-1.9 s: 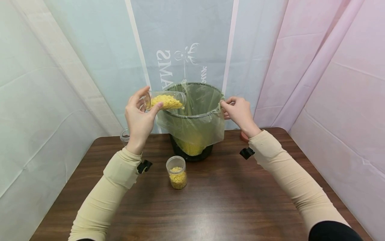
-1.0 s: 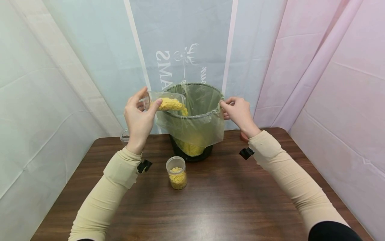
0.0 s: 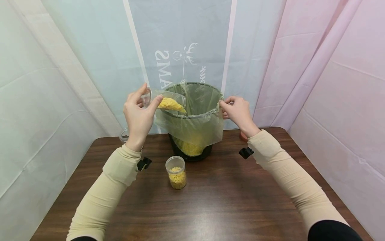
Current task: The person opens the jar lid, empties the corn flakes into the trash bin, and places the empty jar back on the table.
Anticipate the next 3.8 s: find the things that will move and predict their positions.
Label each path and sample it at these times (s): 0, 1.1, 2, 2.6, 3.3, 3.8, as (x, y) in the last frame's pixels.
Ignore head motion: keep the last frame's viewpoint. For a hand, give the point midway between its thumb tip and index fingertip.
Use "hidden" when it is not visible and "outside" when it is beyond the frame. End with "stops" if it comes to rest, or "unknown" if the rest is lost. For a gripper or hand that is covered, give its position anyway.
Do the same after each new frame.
tall clear open jar: (165, 100) (165, 99) (169, 98) (167, 97) (170, 96) (175, 97)
left hand: (155, 88) (158, 87) (171, 92) (169, 85) (173, 84) (180, 87)

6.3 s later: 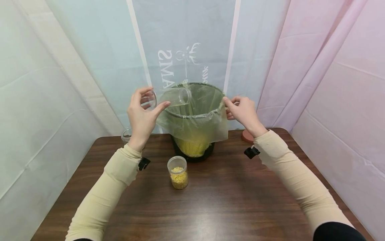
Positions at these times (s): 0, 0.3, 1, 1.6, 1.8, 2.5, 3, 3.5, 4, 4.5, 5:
tall clear open jar: (171, 98) (171, 98) (167, 98) (155, 101) (151, 102) (143, 117) (142, 124) (140, 131) (138, 137) (137, 144) (135, 147)
left hand: (163, 95) (161, 98) (160, 104) (156, 107) (156, 111) (153, 122) (152, 127) (151, 136) (146, 143) (143, 150) (139, 154)
right hand: (228, 102) (231, 100) (234, 101) (237, 108) (239, 111) (237, 124) (238, 133) (235, 144) (236, 155) (237, 158) (237, 160)

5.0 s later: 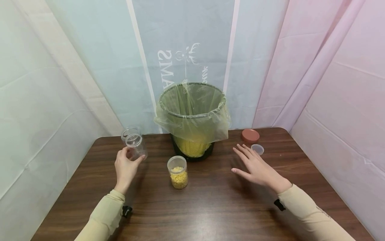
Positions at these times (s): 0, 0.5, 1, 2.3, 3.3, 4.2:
tall clear open jar: (135, 147) (133, 150) (131, 152) (128, 152) stops
left hand: (139, 154) (135, 156) (133, 158) (128, 158) (129, 157) (116, 153)
right hand: (237, 160) (240, 160) (245, 160) (261, 161) (264, 161) (259, 163)

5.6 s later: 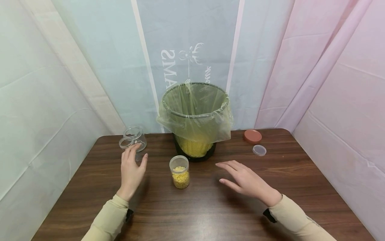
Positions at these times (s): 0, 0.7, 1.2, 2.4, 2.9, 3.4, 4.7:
short corn flake jar with translucent lid: (180, 172) (180, 172) (180, 172) (181, 172) (184, 171) (190, 171) (206, 162)
left hand: (145, 151) (152, 152) (154, 153) (157, 154) (162, 155) (172, 157) (203, 170)
right hand: (222, 174) (201, 174) (189, 170) (180, 167) (185, 165) (193, 163) (219, 153)

